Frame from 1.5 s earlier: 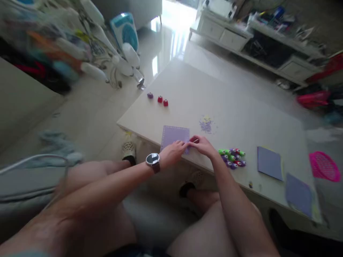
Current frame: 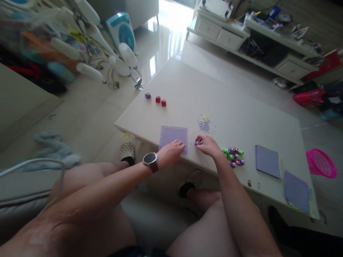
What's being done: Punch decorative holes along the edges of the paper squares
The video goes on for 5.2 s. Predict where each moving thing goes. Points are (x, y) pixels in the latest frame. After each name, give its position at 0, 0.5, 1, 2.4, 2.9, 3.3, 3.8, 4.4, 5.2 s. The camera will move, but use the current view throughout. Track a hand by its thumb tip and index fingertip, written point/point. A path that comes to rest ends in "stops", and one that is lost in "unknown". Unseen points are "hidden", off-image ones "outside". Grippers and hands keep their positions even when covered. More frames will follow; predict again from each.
purple craft punch: (198, 143) (200, 151) stops
left hand: (178, 153)/(182, 152) (178, 153)/(183, 153) (178, 153)/(182, 153) (177, 151)/(181, 149) (188, 154)/(193, 151) (205, 243)/(205, 233) (205, 237)/(211, 231) (205, 223)/(202, 221) (206, 223)/(209, 228)
right hand: (197, 145)/(195, 144) (195, 149)/(191, 144) (201, 142)/(199, 136) (206, 136)/(205, 141) (187, 118)/(187, 119) (188, 116)/(186, 117) (198, 117)/(194, 117) stops

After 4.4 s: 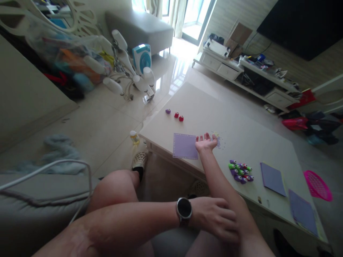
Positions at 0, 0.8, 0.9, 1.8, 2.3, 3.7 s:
purple craft punch: (168, 111) (168, 111) (168, 111) (168, 111) (168, 111) (211, 143)
left hand: (230, 237)/(225, 236) (233, 234)/(235, 242) (235, 239)/(234, 245) (227, 208)/(232, 207) (239, 227)/(246, 235) (203, 174)/(205, 174)
right hand: (213, 135)/(208, 134) (213, 135)/(207, 133) (214, 136)/(209, 133) (215, 137)/(209, 134) (216, 135)/(209, 133) (207, 142)/(210, 141)

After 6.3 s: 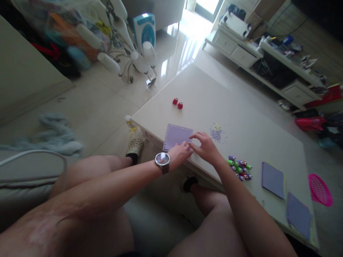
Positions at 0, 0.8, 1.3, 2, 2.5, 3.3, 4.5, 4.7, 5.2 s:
purple craft punch: hidden (195, 148) (195, 147) (192, 147) (191, 146) (191, 146) (204, 147) (204, 151) (204, 153)
left hand: (188, 155)/(191, 152) (184, 151)/(188, 152) (184, 151)/(187, 152) (184, 153)/(188, 153) (185, 152)/(192, 149) (183, 151)/(196, 147) (182, 154)/(186, 151) stops
right hand: (189, 144)/(188, 142) (196, 150)/(194, 149) (195, 149)/(193, 148) (193, 147)/(193, 148) (192, 146)/(192, 147) (193, 146)/(194, 144) (205, 149)/(202, 147) (205, 153)/(203, 150) (205, 151)/(199, 149)

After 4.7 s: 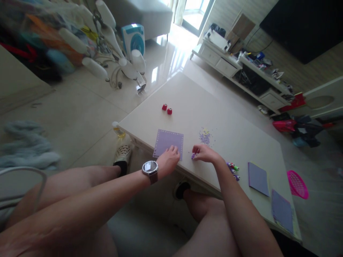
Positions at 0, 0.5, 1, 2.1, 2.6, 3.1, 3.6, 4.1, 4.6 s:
purple craft punch: (194, 156) (194, 157) (194, 157) (212, 157) (218, 161) (218, 161) (218, 161) (218, 161) hidden
red craft punch: (169, 111) (169, 111) (169, 111) (169, 111) (169, 111) (168, 112) (188, 141) (186, 154) (185, 153)
right hand: (195, 158)/(193, 154) (195, 155)/(189, 153) (201, 149)/(197, 145) (213, 162)/(210, 159) (189, 137)/(188, 132) (168, 121)/(169, 109) (189, 143)/(187, 143) (188, 156)/(186, 154) (187, 155)/(185, 154)

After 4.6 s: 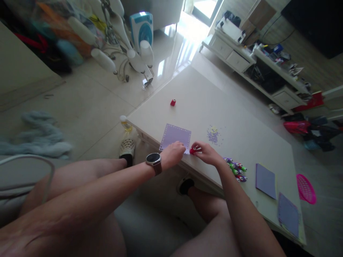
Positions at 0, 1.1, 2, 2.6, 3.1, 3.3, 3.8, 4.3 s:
red craft punch: (192, 151) (190, 150) (189, 150) (189, 150) (195, 150) (197, 149) (209, 155) hidden
left hand: (180, 151)/(181, 156) (180, 151)/(183, 155) (180, 151)/(190, 148) (180, 152)/(191, 149) (177, 151)/(185, 150) (177, 151)/(183, 152) stops
right hand: (193, 153)/(192, 151) (191, 152)/(189, 151) (189, 148)/(192, 147) (189, 149)/(192, 148) (194, 149)/(197, 149) (196, 153)/(196, 149) (210, 157)/(207, 155) (197, 151)/(196, 147)

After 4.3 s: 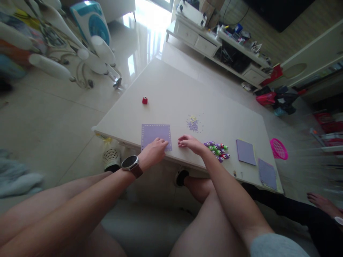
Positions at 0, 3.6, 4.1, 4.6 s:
right hand: (181, 143)/(179, 140) (135, 181)/(138, 165) (134, 181)/(138, 162) (160, 138)/(160, 137)

